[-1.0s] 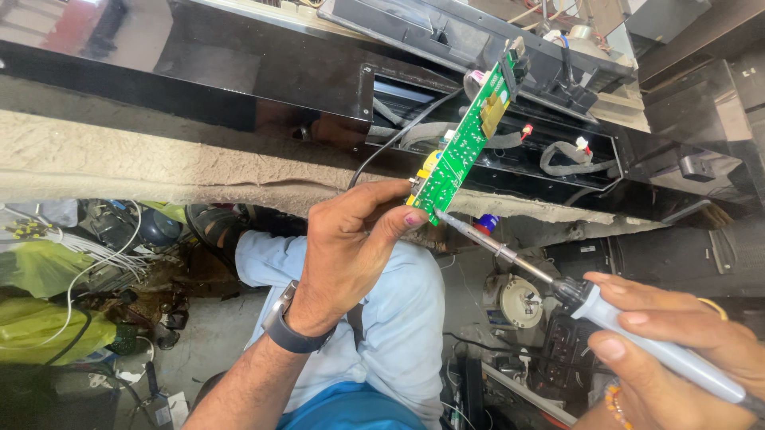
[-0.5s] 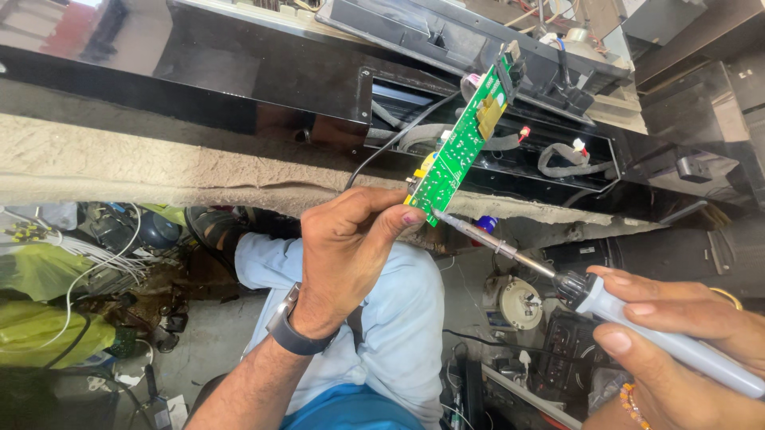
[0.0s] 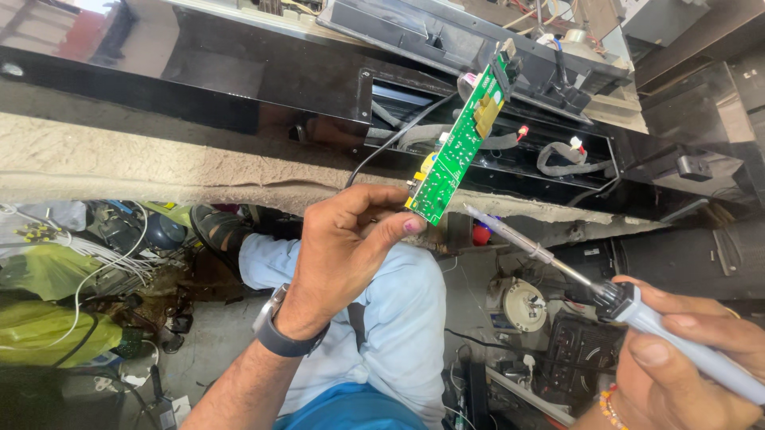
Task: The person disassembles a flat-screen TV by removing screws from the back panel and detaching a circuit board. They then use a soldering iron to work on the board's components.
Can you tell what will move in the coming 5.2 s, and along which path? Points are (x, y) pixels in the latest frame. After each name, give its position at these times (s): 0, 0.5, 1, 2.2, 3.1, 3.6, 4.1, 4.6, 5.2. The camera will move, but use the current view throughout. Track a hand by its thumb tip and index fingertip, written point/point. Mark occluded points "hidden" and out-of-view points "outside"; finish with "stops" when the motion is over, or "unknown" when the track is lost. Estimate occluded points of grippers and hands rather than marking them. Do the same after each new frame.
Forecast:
soldering iron with pale blue handle: (631, 311) (581, 309) (579, 307) (562, 312) (572, 307) (575, 307) (680, 287) (677, 337) (584, 250)
green circuit board: (463, 141) (464, 141) (466, 141) (470, 143) (475, 144) (458, 159) stops
small black capacitor: hidden (410, 216) (410, 215) hidden (408, 205) (394, 201) (379, 233) (336, 264) (356, 276)
left hand: (416, 225)/(408, 195) (416, 231)/(412, 188) (416, 232)/(413, 188) (415, 209)/(414, 185) (416, 215)/(419, 182) (387, 216)/(394, 182) (364, 240)/(380, 199) (334, 276)/(332, 233) (353, 292)/(346, 242)
right hand: (639, 337)/(664, 333) (594, 339)/(618, 331) (595, 335)/(616, 330) (578, 352)/(595, 348) (576, 349)/(600, 332) (593, 359)/(616, 338) (726, 351)/(726, 345) (702, 354)/(704, 357) (541, 265)/(540, 258)

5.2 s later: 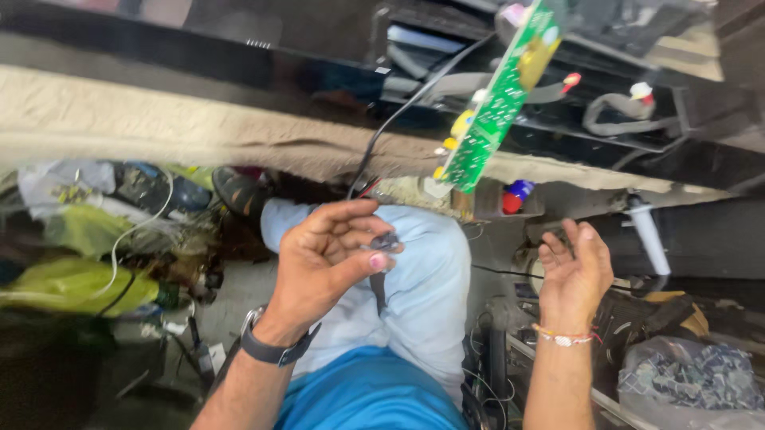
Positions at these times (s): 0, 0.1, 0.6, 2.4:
small black capacitor: (385, 242) (387, 250) (418, 265) hidden
left hand: (381, 260)/(374, 207) (385, 267)/(373, 209) (411, 280)/(404, 227) unknown
right hand: (585, 233)/(583, 225) (524, 247)/(531, 239) (426, 281)/(432, 252) (352, 210)/(331, 189)

